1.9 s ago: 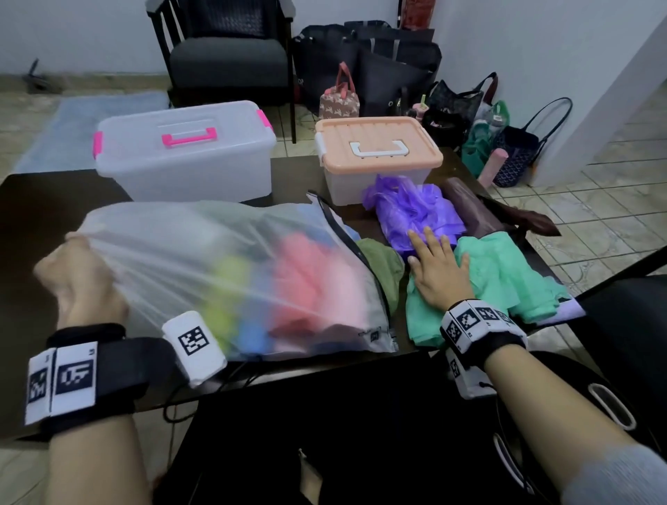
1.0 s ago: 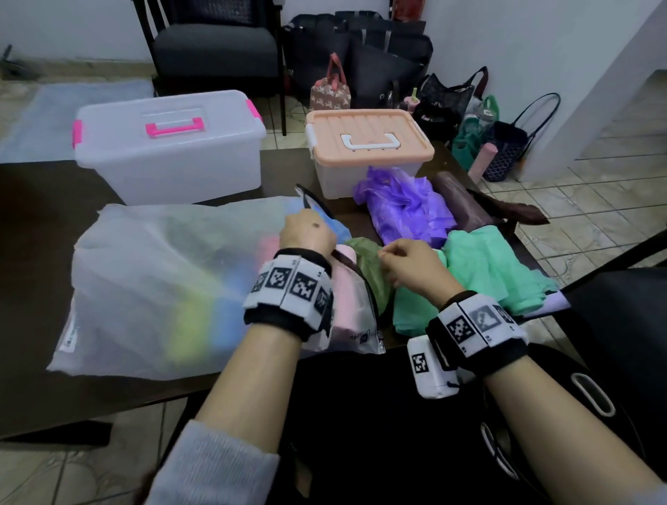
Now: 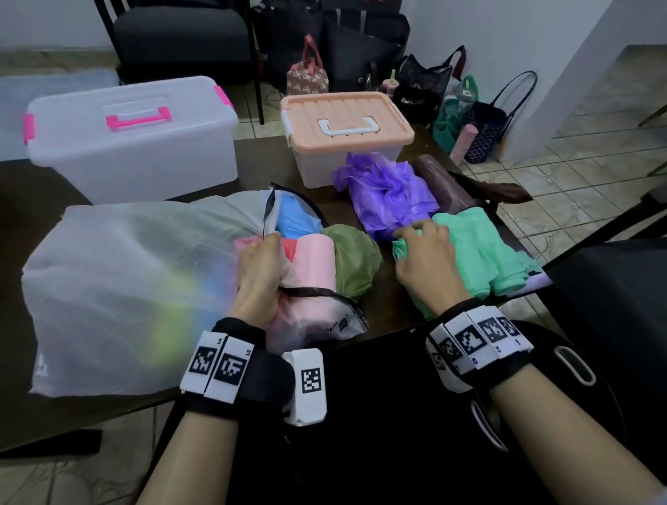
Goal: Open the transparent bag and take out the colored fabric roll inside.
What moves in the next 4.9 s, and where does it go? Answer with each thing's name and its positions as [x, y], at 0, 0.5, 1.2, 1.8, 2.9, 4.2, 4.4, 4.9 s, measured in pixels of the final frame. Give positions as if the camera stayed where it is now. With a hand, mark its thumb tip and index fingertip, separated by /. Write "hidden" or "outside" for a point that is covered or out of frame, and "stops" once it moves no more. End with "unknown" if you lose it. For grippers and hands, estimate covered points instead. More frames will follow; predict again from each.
mint green fabric roll: [414, 260] [418, 238] stops
olive green fabric roll: [354, 260] [342, 263] [341, 227] [375, 253] [359, 261] stops
light pink fabric roll: [315, 276] [315, 276] [315, 276] [315, 276] [303, 280] [326, 188] [343, 151] [326, 194]
left hand: [283, 236]/[286, 245] [276, 241]/[280, 246] [269, 246]/[273, 247] [268, 244]/[273, 250] [269, 246]/[274, 253] [265, 242]/[265, 253] stops
right hand: [405, 252]/[396, 232] [331, 258]/[337, 263] [337, 194]/[331, 204] [360, 265]/[393, 248] [323, 258]/[334, 275] [340, 164]/[339, 173] [345, 138]/[364, 138] [330, 203]/[356, 180]

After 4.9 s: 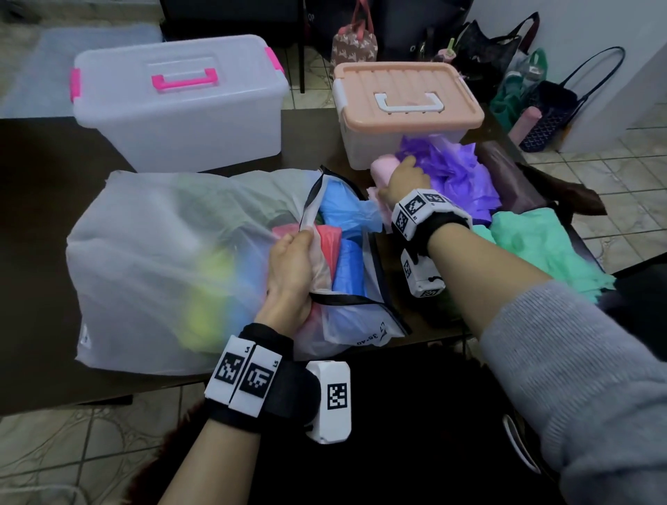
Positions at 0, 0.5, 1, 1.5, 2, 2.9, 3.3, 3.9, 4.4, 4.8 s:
light pink fabric roll: [386, 182] [387, 185] [399, 191] stops
light blue fabric roll: [347, 208] [347, 208] [337, 204] [340, 205] [337, 201] [429, 145] [431, 172] [458, 184] stops
dark blue fabric roll: [349, 269] [349, 269] [349, 269] [349, 269] [349, 269] [349, 269] [349, 269] [349, 269] [348, 274] [413, 214]
left hand: [310, 230]/[315, 241] [308, 219]/[314, 230] [278, 212]/[284, 237] [277, 213]/[284, 239] [278, 215]/[286, 238] [269, 220]/[280, 236] [268, 221]/[282, 234] [272, 229]/[279, 250] [288, 219]/[295, 253] [293, 219]/[297, 252]
right hand: [378, 189]/[409, 165] [392, 179]/[409, 159] [327, 209]/[353, 194] [329, 219]/[356, 209] [318, 218]/[345, 214] [416, 170]/[439, 149] [424, 159]/[454, 156] [357, 260]/[353, 264] [320, 278]/[337, 281] [409, 194]/[406, 193]

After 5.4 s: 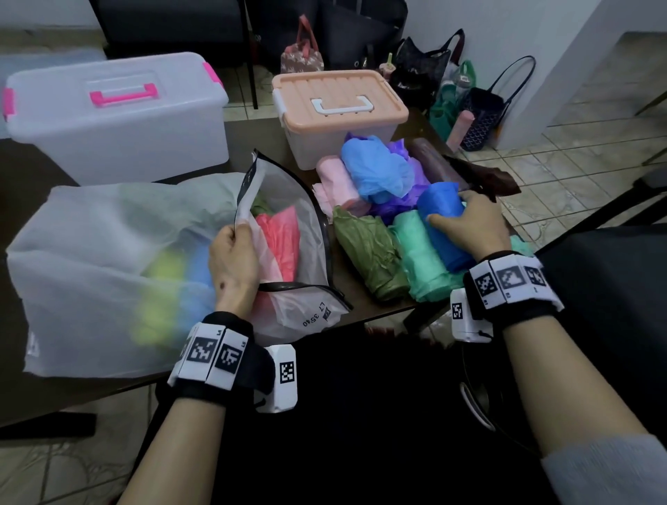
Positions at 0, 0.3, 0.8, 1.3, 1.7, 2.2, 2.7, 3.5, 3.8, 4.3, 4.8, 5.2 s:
translucent zip bag: [172, 273] [172, 273] [163, 274] [163, 273] [163, 271] [161, 271] [143, 268] [150, 270] [149, 272] [154, 270] [152, 262] [151, 265]
dark blue fabric roll: [446, 224] [438, 209] [450, 224] stops
coral red fabric roll: [280, 246] [280, 246] [271, 256] [329, 192] [395, 213] [397, 239] [375, 238] stops
light pink fabric roll: hidden hidden hidden [249, 270] [249, 270] [249, 270] [249, 270] [241, 255] [307, 187] [333, 270] [334, 271] [352, 266]
left hand: [240, 216]/[246, 245] [240, 217]/[244, 245] [221, 229]/[237, 247] [217, 231]/[236, 244] [223, 228]/[239, 246] [225, 227]/[227, 253] [182, 216]/[191, 228] [189, 227]/[198, 251] [189, 226]/[197, 252] [188, 226]/[200, 250] [137, 187]/[158, 206] [133, 215]/[150, 235]
right hand: [432, 214]/[452, 199] [425, 197]/[456, 178] [254, 247]/[254, 255] [325, 194]/[335, 194] [413, 222]/[417, 209] [354, 240]/[370, 203] [278, 210]/[263, 212] [239, 254]/[248, 253] [325, 166]/[326, 165] [329, 246]/[338, 220] [309, 240]/[320, 230] [232, 188]/[221, 195]

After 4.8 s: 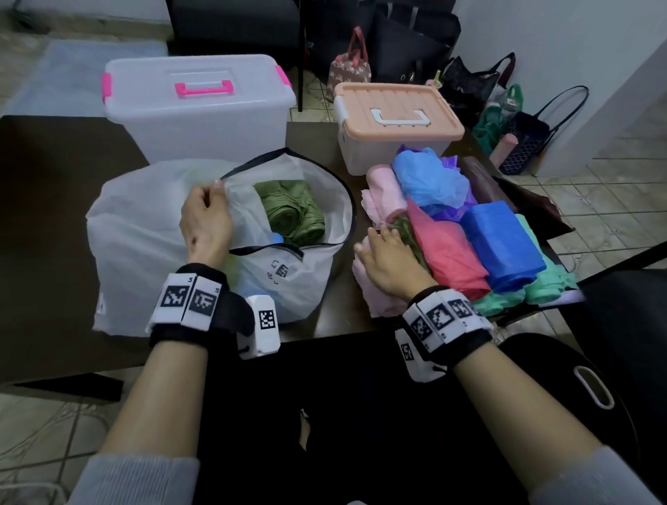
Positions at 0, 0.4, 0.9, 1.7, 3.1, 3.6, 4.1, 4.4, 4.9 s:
translucent zip bag: [214, 245] [213, 248] [209, 248] [210, 246] [250, 248] [274, 249] [310, 196] [303, 154] [218, 221]
light pink fabric roll: [377, 276] [391, 275] stops
olive green fabric roll: [283, 208] [283, 208] [274, 210] [434, 152] [478, 234] [483, 240] stops
yellow-green fabric roll: [223, 281] [223, 281] [223, 281] [223, 281] [223, 281] [229, 262] [335, 218] [381, 245] [340, 240]
sky blue fabric roll: [273, 245] [273, 245] [273, 245] [273, 245] hidden [278, 266] [278, 254] [277, 245] [303, 263]
left hand: [213, 174]/[225, 194] [203, 200]/[217, 220] [193, 206]/[214, 225] [186, 213]/[207, 225] [280, 190]/[260, 174] [204, 200]/[182, 212] [278, 77]/[293, 103] [247, 2]/[260, 24] [92, 177]/[66, 190]
right hand: [358, 243]/[367, 235] [295, 185]/[284, 190] [251, 208]/[272, 211] [436, 170]/[417, 167] [406, 212]/[431, 187] [408, 213]/[431, 187] [410, 215]/[430, 187] [410, 216]/[430, 186] [408, 210]/[429, 188]

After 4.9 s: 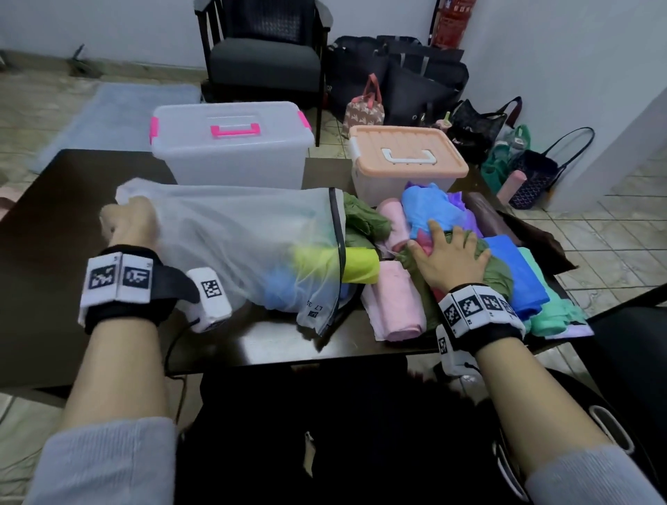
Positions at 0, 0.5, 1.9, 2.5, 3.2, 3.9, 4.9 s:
translucent zip bag: [240, 245] [229, 242] [232, 253] [234, 252] [224, 253] [205, 255] [207, 254]
olive green fabric roll: [486, 269] [475, 256] stops
yellow-green fabric roll: [339, 263] [339, 263] [493, 194] [484, 208] stops
olive green fabric roll: [365, 217] [365, 217] [365, 217] [365, 217] [365, 217] [353, 224] [362, 207]
left hand: [138, 204]/[114, 214] [360, 213]/[330, 214] [294, 217]/[297, 239] [294, 219]/[297, 240] [285, 216]/[288, 243] [271, 216]/[267, 242] [266, 215]/[266, 243]
right hand: [414, 240]/[435, 220] [409, 235]/[409, 205] [482, 212]/[503, 205] [467, 217]/[491, 217] [376, 203]/[367, 187] [351, 236]/[364, 236] [348, 209]/[356, 202]

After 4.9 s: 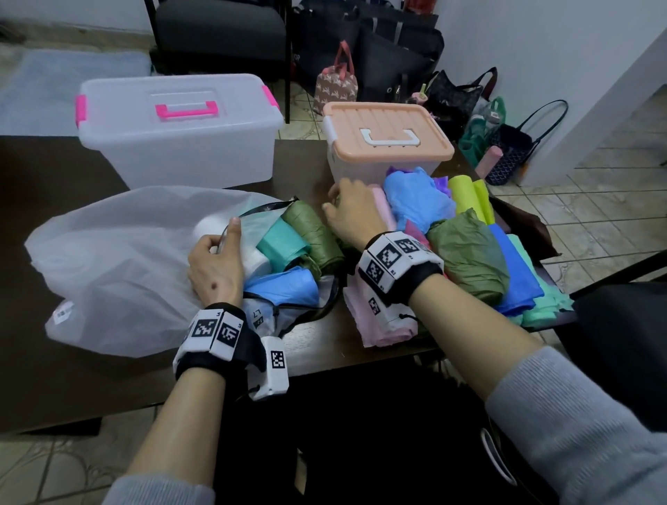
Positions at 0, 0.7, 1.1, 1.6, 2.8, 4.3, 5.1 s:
translucent zip bag: [162, 266] [158, 266] [161, 266] [161, 267] [150, 277] [159, 282] [161, 282]
olive green fabric roll: [314, 235] [310, 231] [316, 230] [361, 198] [374, 209] stops
sky blue fabric roll: [283, 288] [283, 288] [283, 288] [283, 288] [266, 298] [384, 253] [404, 265]
left hand: [231, 214]/[234, 246] [230, 216]/[235, 242] [228, 216]/[233, 243] [227, 217]/[234, 243] [216, 231]/[229, 257] [198, 239]/[222, 265] [196, 244]/[215, 263]
right hand: [327, 202]/[335, 193] [300, 228]/[316, 233] [289, 223]/[318, 224] [363, 195]/[381, 173] [265, 314]/[259, 287] [371, 265]/[389, 227] [251, 249]/[278, 242]

